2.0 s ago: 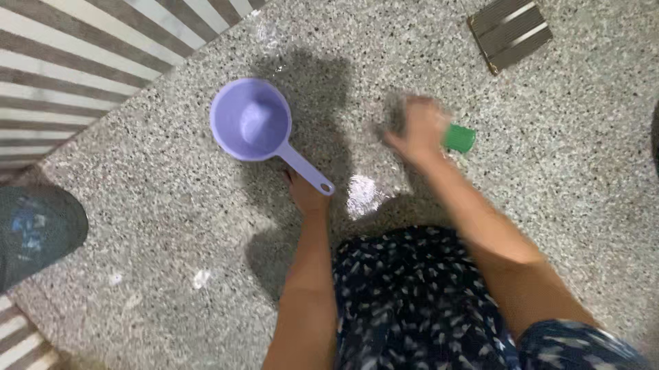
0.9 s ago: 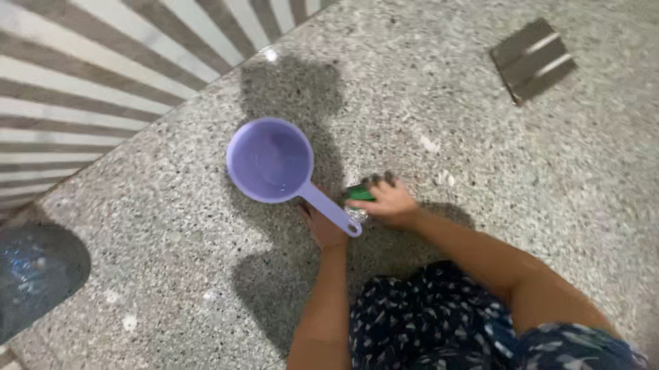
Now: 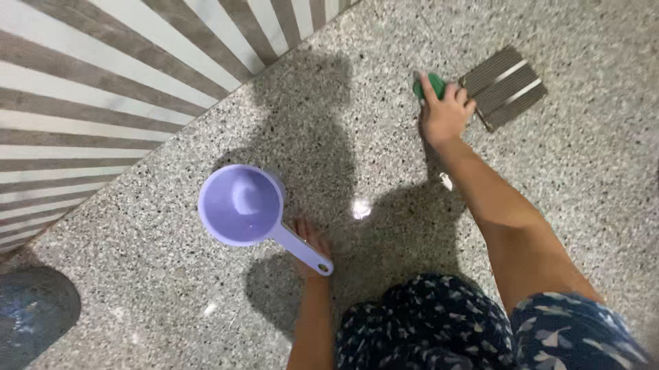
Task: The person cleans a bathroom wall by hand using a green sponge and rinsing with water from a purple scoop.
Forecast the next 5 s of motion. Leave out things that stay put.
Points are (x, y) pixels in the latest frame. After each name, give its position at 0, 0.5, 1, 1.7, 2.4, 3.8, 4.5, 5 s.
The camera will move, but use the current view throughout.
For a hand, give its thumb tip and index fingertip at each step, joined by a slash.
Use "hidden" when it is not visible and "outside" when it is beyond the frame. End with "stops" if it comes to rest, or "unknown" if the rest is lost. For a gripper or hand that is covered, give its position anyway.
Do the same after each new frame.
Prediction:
green sponge: (433, 90) (348, 185) (358, 123) (350, 125) (409, 181) (487, 106) (442, 139) (474, 118)
left hand: (323, 233)/(308, 214) (328, 205)/(317, 189) (322, 209)/(312, 194) (328, 218)/(307, 198) (379, 197)/(360, 176) (376, 211)/(356, 195) (371, 210)/(350, 194) (366, 212)/(344, 196)
right hand: (420, 115)/(413, 98) (355, 178)/(343, 167) (370, 108)/(364, 98) (368, 112)/(366, 106) (421, 180)/(413, 160) (461, 112)/(498, 93) (441, 139)/(449, 123) (483, 121)/(496, 111)

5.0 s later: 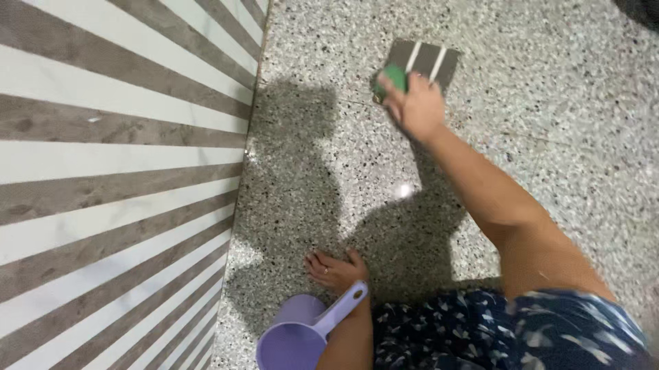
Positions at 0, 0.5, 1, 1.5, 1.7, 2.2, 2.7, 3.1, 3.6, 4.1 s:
green sponge: (394, 84) (451, 35) (376, 111) (384, 176) (413, 114) (408, 179) (448, 92) (400, 109) (445, 112) (445, 112)
purple water scoop: (295, 337) (295, 337) (295, 337) (295, 337) (295, 337) (295, 337) (295, 337) (295, 337) (288, 274) (530, 170)
square brown ribbed tile with white stripes: (423, 69) (406, 69) (346, 145) (297, 197) stops
left hand: (345, 250)/(313, 253) (340, 251)/(309, 254) (341, 256)/(311, 259) (350, 260)/(317, 260) (346, 259)/(313, 260) (340, 255)/(309, 259) (333, 248)/(302, 257) (339, 244)/(309, 248) (376, 226)/(352, 210) (410, 202)/(402, 173)
right hand: (403, 83)/(409, 62) (419, 58)/(453, 16) (336, 135)/(374, 90) (386, 174)/(379, 161) (400, 143)/(413, 134) (417, 167)/(408, 159) (430, 131)/(421, 115) (400, 133)/(392, 113) (367, 237)/(367, 212) (556, 266)/(574, 246)

